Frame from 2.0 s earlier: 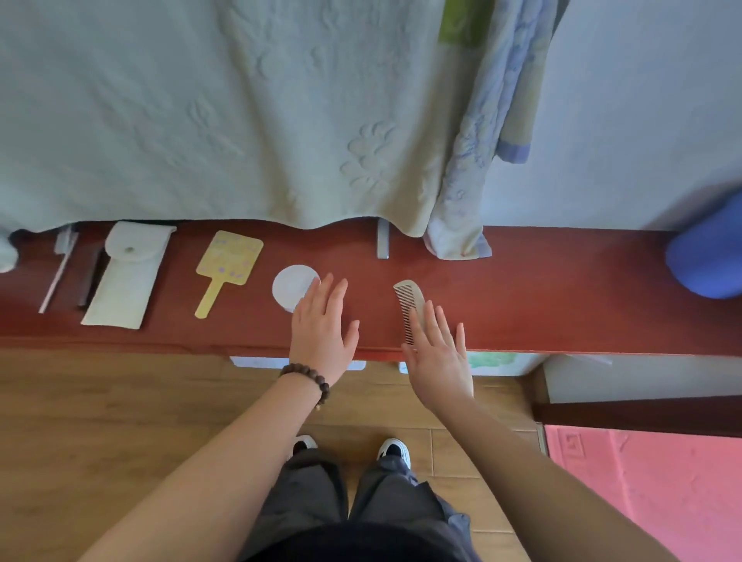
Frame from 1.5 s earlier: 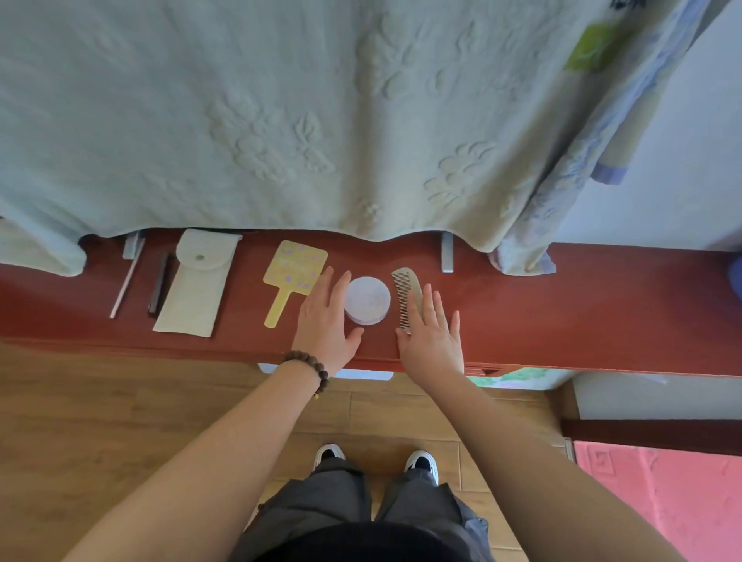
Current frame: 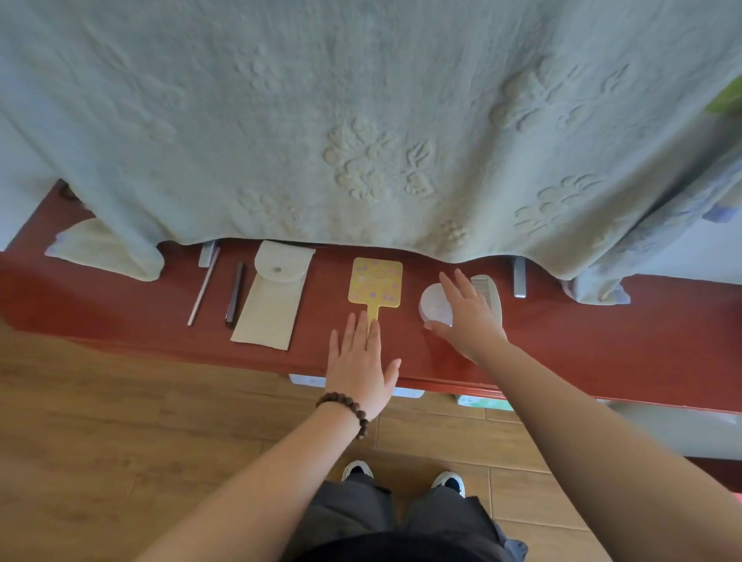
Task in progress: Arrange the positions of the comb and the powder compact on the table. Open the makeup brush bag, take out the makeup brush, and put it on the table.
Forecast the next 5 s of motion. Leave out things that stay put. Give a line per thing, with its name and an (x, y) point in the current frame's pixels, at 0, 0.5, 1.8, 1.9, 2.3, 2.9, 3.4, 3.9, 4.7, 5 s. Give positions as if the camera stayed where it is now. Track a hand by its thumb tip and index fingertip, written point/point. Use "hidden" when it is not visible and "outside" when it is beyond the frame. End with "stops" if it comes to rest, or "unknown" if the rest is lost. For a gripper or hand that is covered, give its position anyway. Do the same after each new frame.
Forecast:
round white powder compact: (437, 305) (453, 298) (443, 299) (441, 298) (442, 295) (445, 296) stops
yellow hand mirror: (376, 286) (376, 286) (376, 286) (376, 286) (376, 286) (385, 284) (400, 285) stops
cream makeup brush bag: (274, 295) (274, 295) (274, 295) (274, 295) (274, 295) (274, 295) (274, 295) (274, 295) (271, 291) (260, 287)
left hand: (397, 351)/(374, 313) (472, 332)/(448, 271) (399, 335)/(381, 290) (396, 334)/(378, 288) (393, 327)/(374, 281) (383, 325)/(379, 289) (401, 327)/(394, 292) (350, 314)/(340, 288) (189, 306)/(194, 280) (196, 289)/(184, 258)
right hand: (426, 321)/(444, 271) (451, 305)/(450, 273) (425, 260)/(451, 272) (423, 258)/(446, 274) (420, 326)/(475, 268) (431, 319)/(481, 262) (476, 331)/(491, 301) (425, 339)/(438, 304) (255, 313)/(293, 296) (257, 299)/(278, 283)

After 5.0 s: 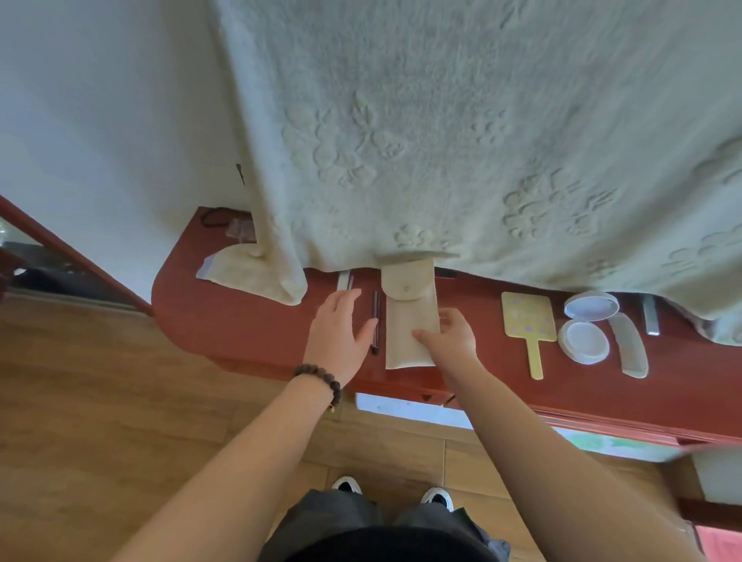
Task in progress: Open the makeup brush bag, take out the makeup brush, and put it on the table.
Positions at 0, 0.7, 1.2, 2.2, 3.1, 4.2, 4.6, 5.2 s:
cream makeup brush bag: (410, 315) (398, 324) (378, 345) (361, 329) (328, 353) (360, 340) (369, 338) (367, 348)
makeup brush in clear sleeve: hidden hidden hidden hidden (414, 306) (406, 330) stops
makeup brush in clear sleeve: hidden hidden hidden hidden hidden (379, 298) (405, 273) (451, 278)
left hand: (373, 316)/(358, 286) (410, 316)/(392, 275) (378, 333)/(380, 288) (369, 340)/(360, 300) (333, 361)/(319, 340) (363, 352)/(352, 316) (374, 350)/(364, 316) (372, 359)/(361, 330)
right hand: (415, 327)/(429, 312) (415, 304)/(417, 262) (417, 282)/(393, 287) (381, 263)/(387, 262) (407, 301)/(413, 297) (375, 294)/(383, 292) (388, 283)/(403, 279) (449, 268)/(449, 267)

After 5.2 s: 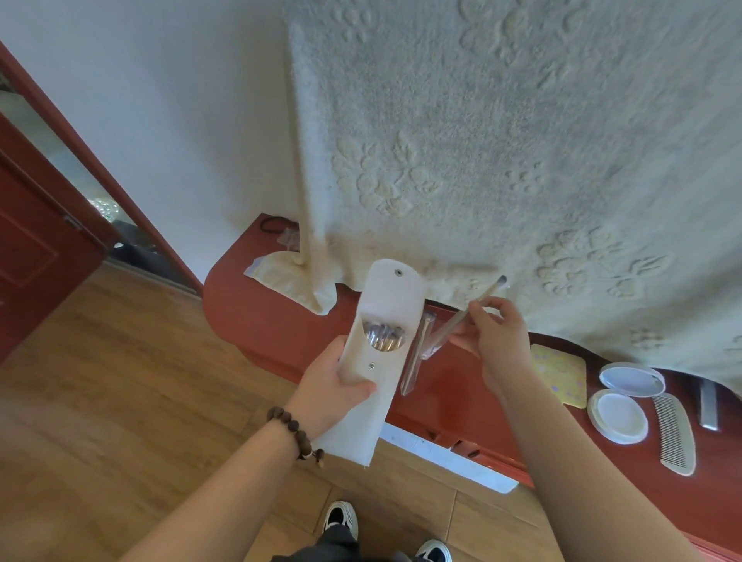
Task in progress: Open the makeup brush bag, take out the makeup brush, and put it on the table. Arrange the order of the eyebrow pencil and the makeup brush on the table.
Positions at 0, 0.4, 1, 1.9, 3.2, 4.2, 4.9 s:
cream makeup brush bag: (371, 369) (368, 363) (368, 360) (485, 449) (535, 370) (493, 352) (444, 320)
makeup brush in clear sleeve: (415, 357) (415, 357) (415, 357) (415, 357) (415, 357) (415, 357) (432, 327)
makeup brush in clear sleeve: (464, 316) (438, 356) (451, 332) (451, 332) (451, 332) (451, 332) (429, 314)
left hand: (373, 380)/(369, 350) (361, 383)/(351, 355) (375, 383)/(368, 349) (456, 353)/(458, 334) (467, 361)/(457, 323) (382, 356)/(385, 327) (378, 369)/(381, 339)
right hand: (470, 307)/(471, 306) (436, 347)/(441, 346) (437, 290)/(430, 310) (467, 328)/(460, 323) (506, 384)/(517, 377) (455, 391)/(473, 358) (413, 370)/(437, 346)

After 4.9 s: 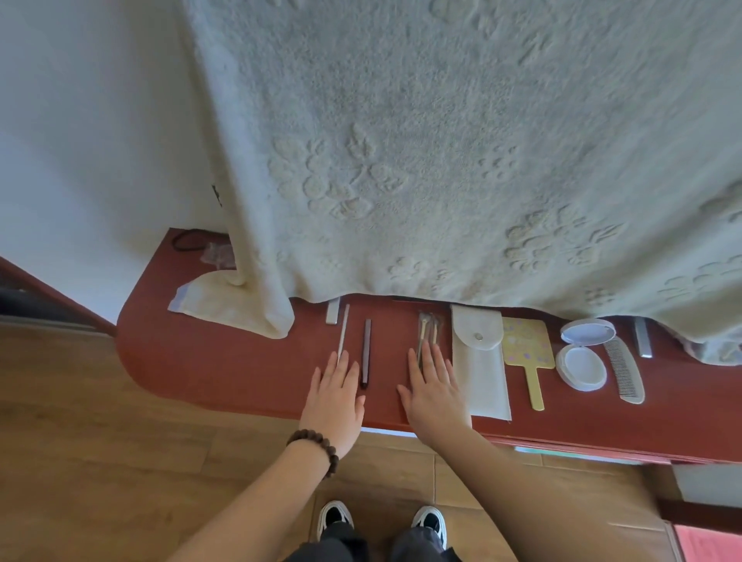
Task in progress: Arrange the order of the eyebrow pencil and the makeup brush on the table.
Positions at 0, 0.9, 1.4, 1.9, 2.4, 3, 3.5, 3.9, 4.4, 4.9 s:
makeup brush in clear sleeve: (422, 336) (417, 373) stops
makeup brush in clear sleeve: (435, 336) (429, 387) stops
dark eyebrow pencil: (366, 352) (394, 342) (390, 362) (378, 346) (384, 351) (390, 353) (392, 359) stops
short dark pencil cap: hidden hidden (426, 303) (422, 313) (408, 343) (406, 357) (403, 352) stops
thin silver makeup pencil: (343, 333) (343, 333) (343, 333) (343, 333) (343, 333) (343, 333) (347, 333) (368, 346) (381, 361) (363, 384)
left hand: (362, 385)/(356, 351) (390, 352)/(398, 346) (393, 364)/(397, 364) (380, 349)/(384, 343) (390, 362)/(376, 343) (398, 362)/(380, 346) (347, 349)/(336, 343) (360, 361)/(363, 355) (387, 359)/(393, 355) (368, 377)/(367, 379)
right hand: (400, 378)/(414, 343) (411, 313)/(416, 293) (432, 292)/(422, 289) (426, 301)/(423, 296) (401, 357)/(404, 328) (397, 365)/(403, 335) (399, 367)/(406, 331) (397, 336)/(401, 321) (403, 306)/(388, 300) (437, 276)/(428, 271)

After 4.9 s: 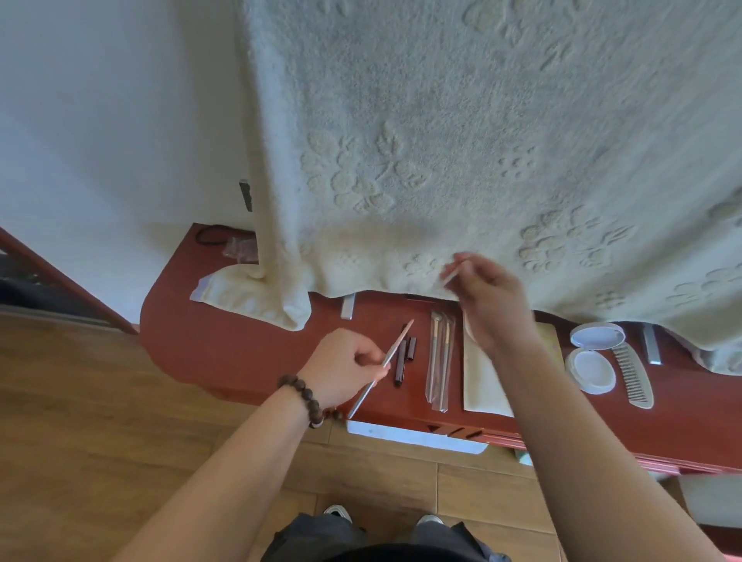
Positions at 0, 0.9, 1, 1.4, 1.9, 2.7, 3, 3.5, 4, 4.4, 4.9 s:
cream makeup brush bag: (481, 373) (481, 373) (481, 373) (481, 373) (481, 373) (481, 373) (491, 338) stops
thin silver makeup pencil: (380, 371) (360, 341) (360, 342) (367, 343) (416, 324) stops
small silver pencil cap: (451, 276) (397, 339) (394, 345) (387, 350) (397, 344) stops
left hand: (386, 365)/(384, 367) (369, 360)/(370, 345) (370, 360)/(366, 344) (375, 356)/(367, 341) (377, 360)/(372, 329) (412, 382)/(405, 338) (427, 390)/(416, 340) (442, 385)/(425, 339) (444, 383)/(429, 336) (461, 393)/(456, 351) (441, 383)/(426, 339)
right hand: (454, 270)/(447, 264) (385, 342)/(392, 321) (383, 351)/(389, 319) (382, 356)/(382, 326) (398, 355)/(408, 320) (415, 366)/(420, 329) (464, 379)/(477, 346) (454, 376)/(461, 346) (459, 379)/(463, 348) (461, 382)/(464, 349) (455, 379)/(463, 347)

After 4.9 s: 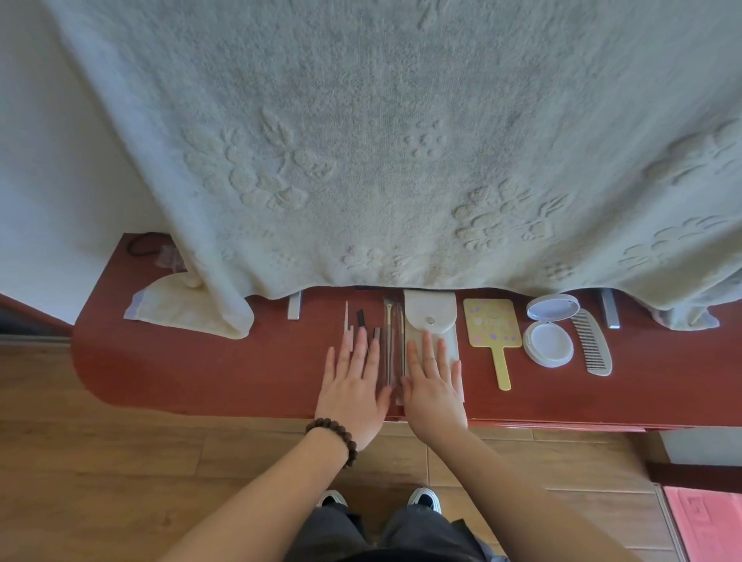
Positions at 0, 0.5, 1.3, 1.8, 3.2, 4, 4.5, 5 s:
white comb: (594, 342) (594, 342) (594, 342) (594, 342) (594, 342) (594, 342) (594, 342) (589, 328)
left hand: (390, 378)/(373, 334) (378, 382)/(363, 337) (379, 384)/(374, 340) (375, 381)/(371, 335) (397, 419)/(389, 372) (430, 399)/(429, 357) (444, 402)/(437, 359) (444, 400)/(438, 358)
right hand: (407, 370)/(415, 336) (394, 368)/(405, 334) (394, 372)/(406, 334) (398, 370)/(404, 335) (400, 371)/(405, 335) (466, 378)/(483, 349) (524, 357)/(572, 330) (559, 349)/(588, 331)

